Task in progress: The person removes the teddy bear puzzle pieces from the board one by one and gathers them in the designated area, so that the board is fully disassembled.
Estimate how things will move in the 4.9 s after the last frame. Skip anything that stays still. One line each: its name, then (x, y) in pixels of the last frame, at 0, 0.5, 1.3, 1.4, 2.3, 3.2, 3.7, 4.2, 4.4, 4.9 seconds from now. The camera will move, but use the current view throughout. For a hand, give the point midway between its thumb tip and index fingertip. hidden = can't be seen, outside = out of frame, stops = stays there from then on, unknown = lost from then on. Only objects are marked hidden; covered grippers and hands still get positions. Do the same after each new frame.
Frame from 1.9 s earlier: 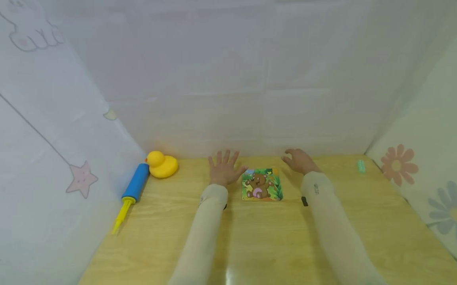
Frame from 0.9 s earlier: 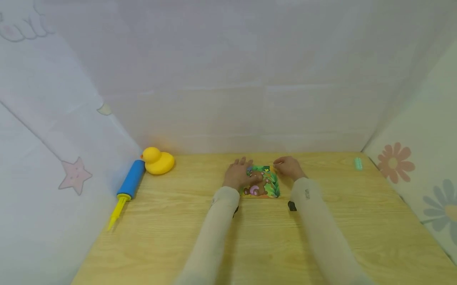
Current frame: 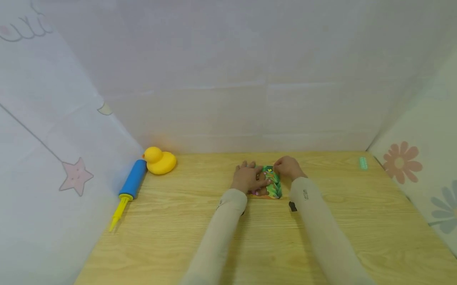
green corner puzzle piece with dark patch: (269, 171) (269, 171) (268, 171) (269, 171) (287, 169) (326, 172) stops
right hand: (269, 168) (270, 169) (267, 166) (267, 166) (284, 163) (323, 166) (329, 167) (331, 166) (329, 162) (306, 157)

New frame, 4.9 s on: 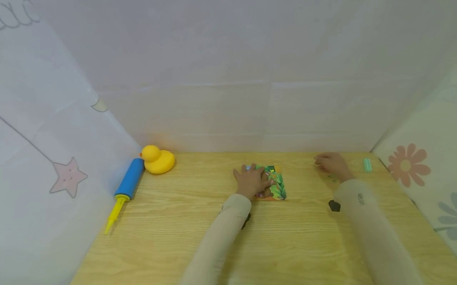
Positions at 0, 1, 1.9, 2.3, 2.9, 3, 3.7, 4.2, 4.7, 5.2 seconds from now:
green and brown bear-head puzzle piece: (261, 169) (261, 169) (261, 171) (261, 170) (261, 171) (261, 171) (261, 171) (262, 170) (266, 168) (283, 165)
right hand: (309, 158) (271, 162) (265, 171) (264, 170) (264, 169) (264, 170) (261, 168) (262, 167) (268, 165) (285, 162)

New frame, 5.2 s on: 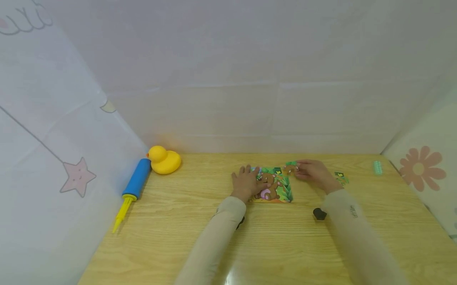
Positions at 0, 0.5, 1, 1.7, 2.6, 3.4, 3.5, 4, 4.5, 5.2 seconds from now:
green and brown bear-head puzzle piece: (290, 167) (311, 168) (320, 172) (324, 173) stops
right hand: (291, 163) (313, 166) (322, 170) (327, 170) (327, 166) (287, 164) (283, 165) (266, 168) (257, 174) (257, 175)

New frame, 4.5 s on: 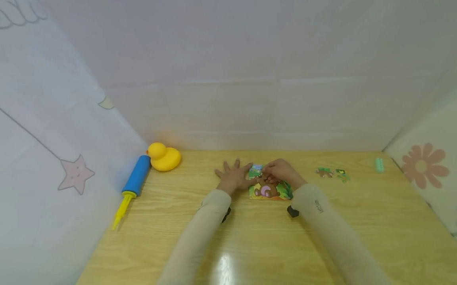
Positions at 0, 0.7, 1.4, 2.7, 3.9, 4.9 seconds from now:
blue and green corner puzzle piece: (256, 171) (256, 171) (255, 170) (276, 164) (307, 171) hidden
right hand: (258, 171) (257, 173) (256, 171) (276, 164) (307, 170) (292, 171)

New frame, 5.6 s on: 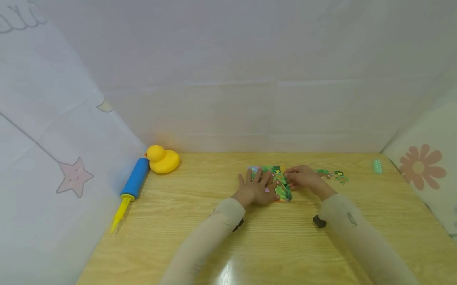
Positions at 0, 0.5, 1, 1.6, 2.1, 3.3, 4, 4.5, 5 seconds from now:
puzzle piece with bear paw and leaves: (282, 183) (282, 183) (282, 182) (282, 181) (282, 181) (291, 178) (327, 185) (345, 191) (348, 194)
right hand: (279, 174) (279, 175) (278, 176) (278, 175) (278, 176) (291, 173) (324, 179) (345, 186) (345, 188)

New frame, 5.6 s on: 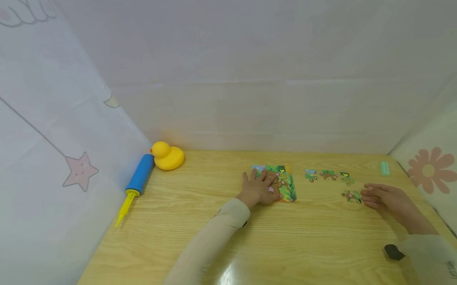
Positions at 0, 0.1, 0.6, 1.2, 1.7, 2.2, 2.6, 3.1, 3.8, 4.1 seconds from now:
right hand: (358, 186) (358, 185) (344, 177) (312, 169) (288, 169) (276, 168) (274, 169) (272, 169) (270, 171) (268, 172)

